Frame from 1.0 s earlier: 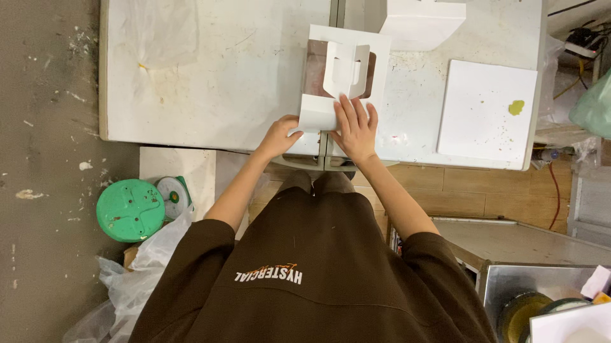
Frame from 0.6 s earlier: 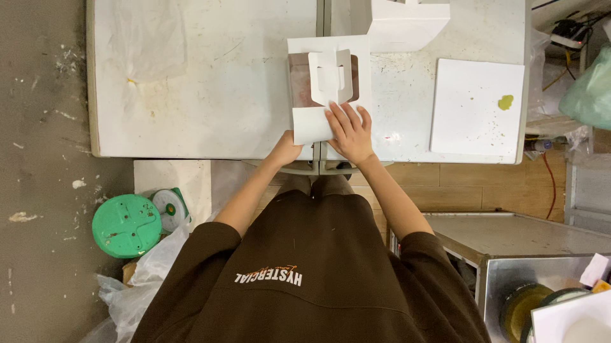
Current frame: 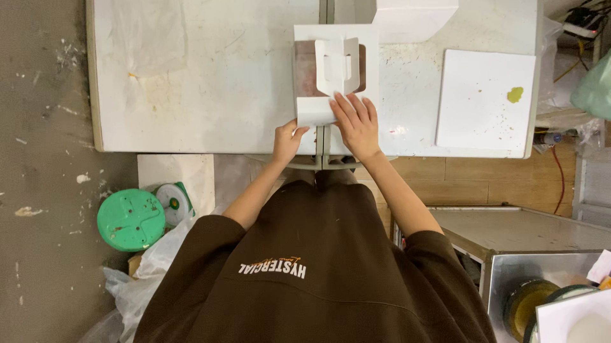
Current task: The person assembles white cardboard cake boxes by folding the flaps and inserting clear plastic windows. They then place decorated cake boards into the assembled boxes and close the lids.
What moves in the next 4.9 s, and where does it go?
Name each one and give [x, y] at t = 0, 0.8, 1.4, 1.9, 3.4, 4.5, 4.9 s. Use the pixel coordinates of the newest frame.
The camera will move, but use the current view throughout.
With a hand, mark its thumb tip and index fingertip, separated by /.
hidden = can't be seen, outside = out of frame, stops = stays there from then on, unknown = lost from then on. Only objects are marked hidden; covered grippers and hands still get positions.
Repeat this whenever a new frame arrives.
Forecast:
white windowed cake box with pink cake: [336, 74] [339, 73] [431, 66] [402, 89] outside outside outside
left hand: [306, 127]/[305, 120] [316, 133]/[296, 114] [348, 102]/[345, 65] [320, 107]/[296, 94] [422, 11]/outside [382, 17]/outside [383, 25]/outside
right hand: [338, 119]/[334, 100] [356, 112]/[341, 104] [344, 113]/[363, 66] [380, 101]/[383, 91] outside [457, 25]/[461, 3] [448, 16]/[456, 7]

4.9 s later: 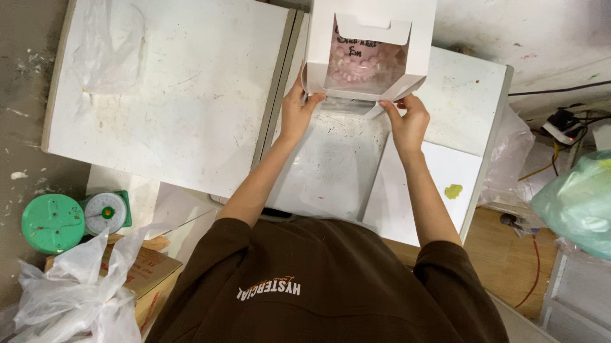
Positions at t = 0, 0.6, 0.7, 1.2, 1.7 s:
white windowed cake box with pink cake: [368, 46] [392, 31] [395, 24] [371, 78] [371, 78]
left hand: [326, 95]/[306, 62] [339, 77]/[327, 41] [340, 69]/[330, 37] [289, 171]/[290, 150] [274, 251]/[287, 243]
right hand: [383, 102]/[392, 96] [395, 87]/[405, 75] [397, 79]/[408, 71] [393, 200]/[390, 193] [304, 256]/[307, 249]

